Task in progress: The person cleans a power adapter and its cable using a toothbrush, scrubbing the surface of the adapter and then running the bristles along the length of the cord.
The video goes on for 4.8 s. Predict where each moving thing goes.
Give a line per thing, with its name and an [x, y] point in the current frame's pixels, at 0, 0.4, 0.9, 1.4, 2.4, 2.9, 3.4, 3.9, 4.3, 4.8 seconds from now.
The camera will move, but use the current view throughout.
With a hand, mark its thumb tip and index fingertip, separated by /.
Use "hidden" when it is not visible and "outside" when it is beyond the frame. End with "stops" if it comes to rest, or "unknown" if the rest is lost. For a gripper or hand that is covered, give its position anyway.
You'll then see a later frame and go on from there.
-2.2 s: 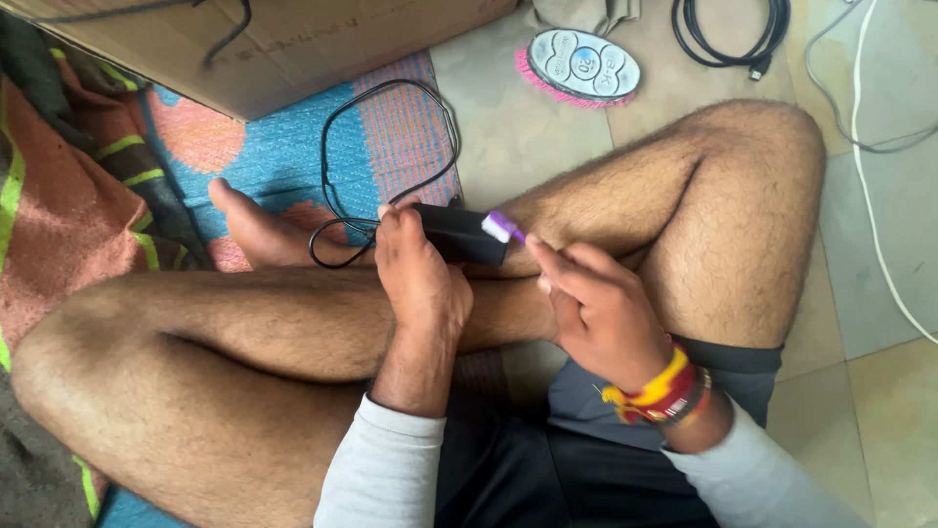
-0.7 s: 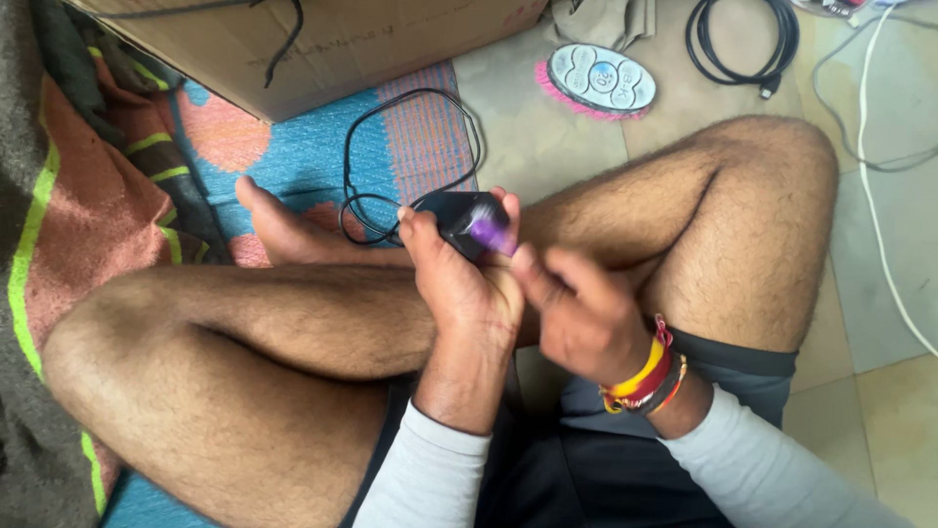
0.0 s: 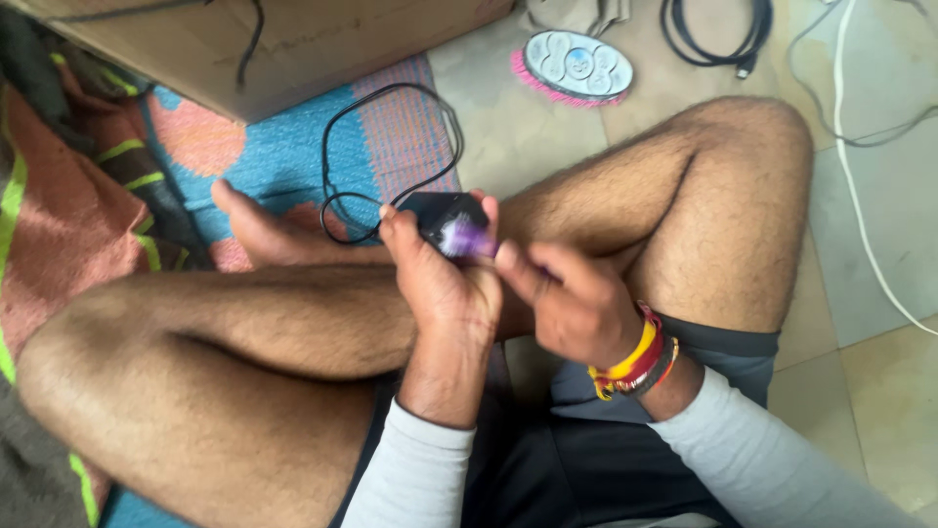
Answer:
purple toothbrush: [490, 249] [593, 169] [497, 95] [500, 82] [537, 136] [532, 136] [565, 123] [598, 115] [590, 125] [610, 118]
black power adapter with cable: [443, 221] [451, 217] [531, 127] [506, 121] [507, 114] [499, 114] [501, 113] [496, 113] [491, 117] [485, 116]
left hand: [389, 208]/[402, 202] [423, 198]/[395, 183] [476, 259]/[456, 222] [450, 254]/[439, 248] [495, 218]/[491, 211] [491, 204]/[482, 179] [491, 183]/[484, 171] [472, 210]/[474, 189] [498, 212]/[478, 168] [511, 201]/[499, 187]
right hand: [538, 267]/[507, 234] [571, 223]/[599, 146] [537, 166]/[530, 81] [507, 160]/[514, 74] [520, 178]/[514, 164] [509, 170]/[510, 168] [536, 147]/[539, 147] [576, 130]/[570, 140] [561, 146]/[560, 146] [570, 140]/[578, 139]

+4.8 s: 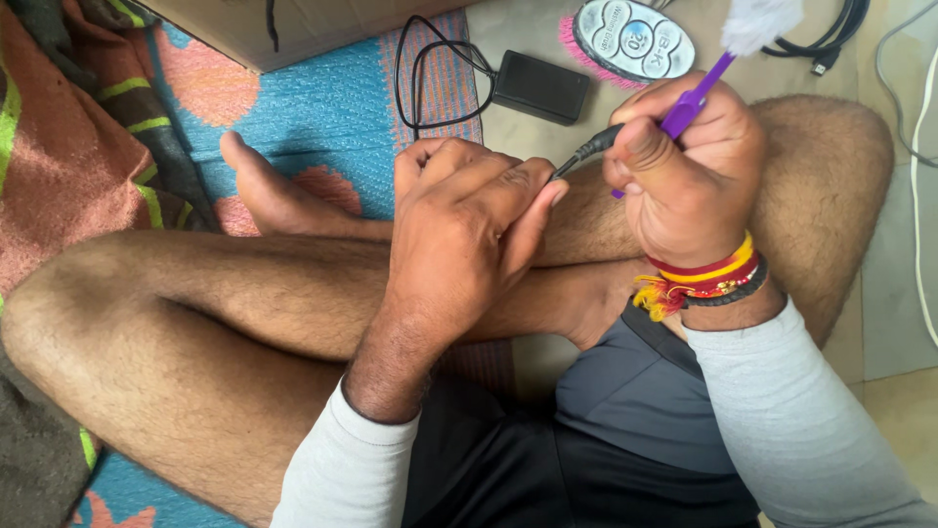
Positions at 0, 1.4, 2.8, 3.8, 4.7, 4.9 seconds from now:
purple toothbrush: [689, 106] [703, 106] [675, 124] [590, 127] [525, 177] [544, 151]
black power adapter with cable: [541, 88] [546, 94] [541, 96] [505, 102] [533, 105] [539, 102]
left hand: [558, 193]/[547, 175] [541, 208]/[540, 166] [502, 209]/[519, 171] [495, 185]/[494, 165] [494, 180]/[489, 167] [481, 171]/[483, 168]
right hand: [637, 128]/[644, 126] [653, 124]/[662, 127] [622, 145]/[629, 156] [594, 140]/[575, 146] [531, 197]/[530, 183] [552, 186]/[544, 179]

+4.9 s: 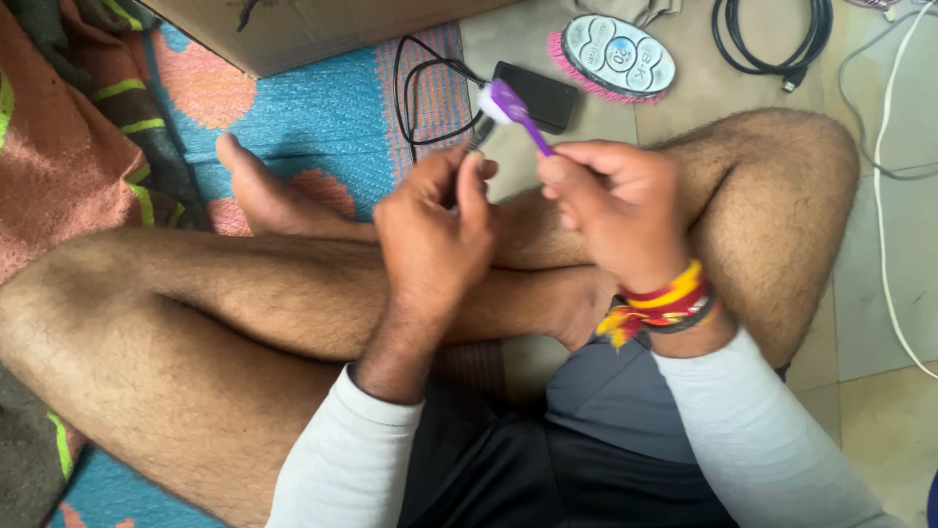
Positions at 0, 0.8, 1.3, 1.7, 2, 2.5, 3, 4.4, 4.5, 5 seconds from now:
purple toothbrush: [541, 144] [533, 161] [543, 186] [523, 156] [524, 162] [535, 165] [544, 180] [575, 169] [568, 154] [549, 173]
black power adapter with cable: [536, 97] [541, 92] [542, 94] [543, 90] [541, 90] [548, 94] [553, 93] [564, 96] [570, 88] [555, 83]
left hand: [480, 162]/[482, 160] [497, 166]/[497, 164] [481, 159]/[490, 158] [497, 163]/[497, 164] [484, 155]/[485, 148] [483, 154]/[488, 147] [484, 156]/[490, 162] [487, 156]/[490, 144] [499, 157]/[501, 150] [494, 153]/[506, 150]
right hand: [548, 177]/[541, 171] [541, 173]/[546, 158] [547, 185]/[546, 172] [533, 165]/[536, 150] [529, 176]/[531, 161] [539, 175]/[546, 162] [546, 174]/[552, 164] [574, 179]/[579, 166] [568, 169]/[574, 158] [555, 169]/[567, 153]

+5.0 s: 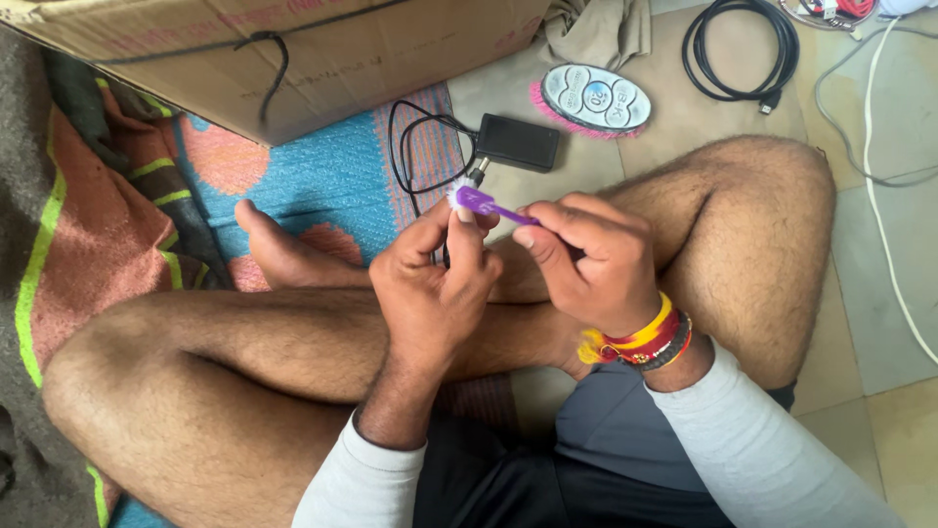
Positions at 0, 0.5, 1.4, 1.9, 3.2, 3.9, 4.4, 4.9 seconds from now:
purple toothbrush: [520, 220] [558, 180] [561, 188] [549, 209] [566, 190] [575, 188] [555, 188] [559, 189]
left hand: [470, 207]/[482, 202] [475, 219]/[491, 206] [493, 235]/[502, 180] [492, 230]/[509, 179] [484, 225]/[521, 188] [484, 226]/[489, 188] [480, 231]/[472, 185] [478, 232]/[470, 187]
right hand: [525, 216]/[535, 201] [558, 186]/[565, 171] [556, 196]/[559, 182] [556, 201]/[557, 187] [570, 202]/[572, 187] [576, 196]/[583, 181] [559, 199]/[562, 189] [560, 208]/[561, 195]

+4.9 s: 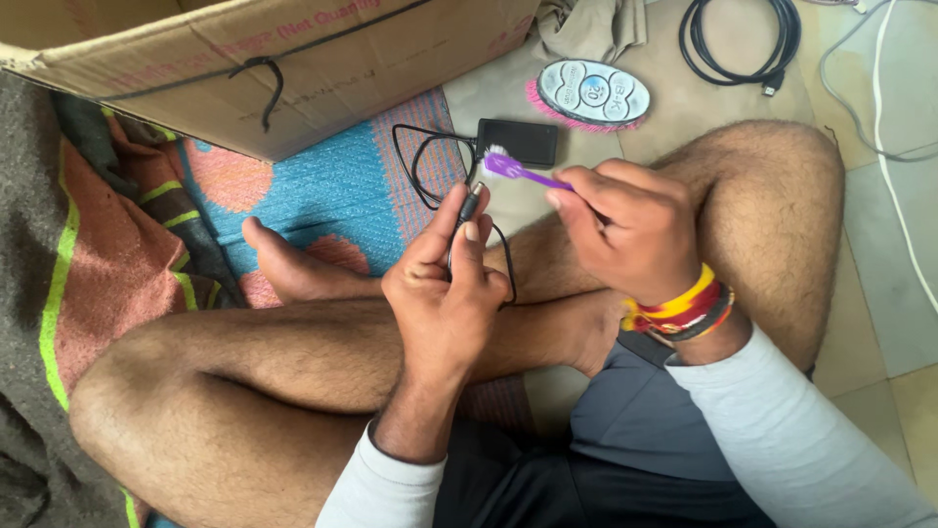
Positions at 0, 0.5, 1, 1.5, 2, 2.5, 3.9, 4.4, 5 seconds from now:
purple toothbrush: [550, 182] [557, 185] [549, 175] [544, 182] [553, 177] [530, 233] [561, 180] [551, 195] [532, 216]
left hand: [473, 230]/[462, 186] [480, 232]/[471, 188] [458, 226]/[484, 200] [458, 222]/[492, 208] [457, 225]/[486, 198] [469, 231]/[464, 193] [469, 233]/[461, 190] [468, 232]/[460, 190] [456, 217]/[481, 203]
right hand: [552, 201]/[552, 187] [554, 207]/[556, 189] [552, 188]/[555, 176] [548, 196]/[550, 180] [556, 199]/[554, 181] [540, 226]/[544, 208] [554, 207]/[559, 191] [545, 214]/[547, 197] [537, 219]/[540, 202]

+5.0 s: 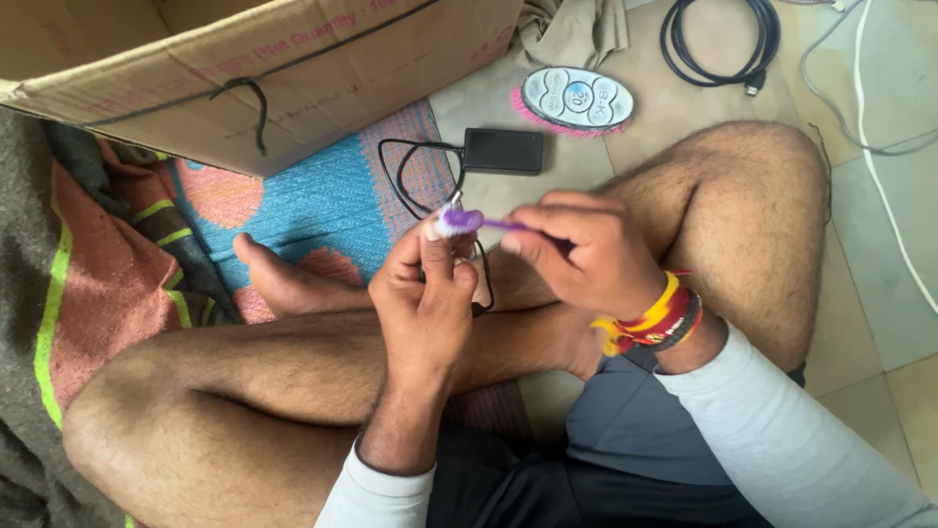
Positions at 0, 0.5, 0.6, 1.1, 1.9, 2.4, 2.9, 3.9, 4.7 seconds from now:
purple toothbrush: [510, 226] [509, 236] [523, 192] [525, 191] [529, 196] [520, 195] [515, 232] [534, 190] [528, 207]
left hand: [436, 230]/[462, 215] [431, 229]/[470, 235] [435, 233]/[473, 221] [442, 235]/[475, 220] [440, 235]/[472, 219] [427, 234]/[471, 217] [448, 272]/[457, 195] [447, 270]/[456, 195] [442, 256]/[452, 201]
right hand: [515, 229]/[518, 212] [516, 233]/[520, 219] [522, 209]/[528, 196] [525, 211]/[532, 202] [529, 222]/[536, 216] [529, 209]/[523, 210] [526, 220]/[530, 210] [531, 209]/[540, 207] [531, 214]/[540, 208]

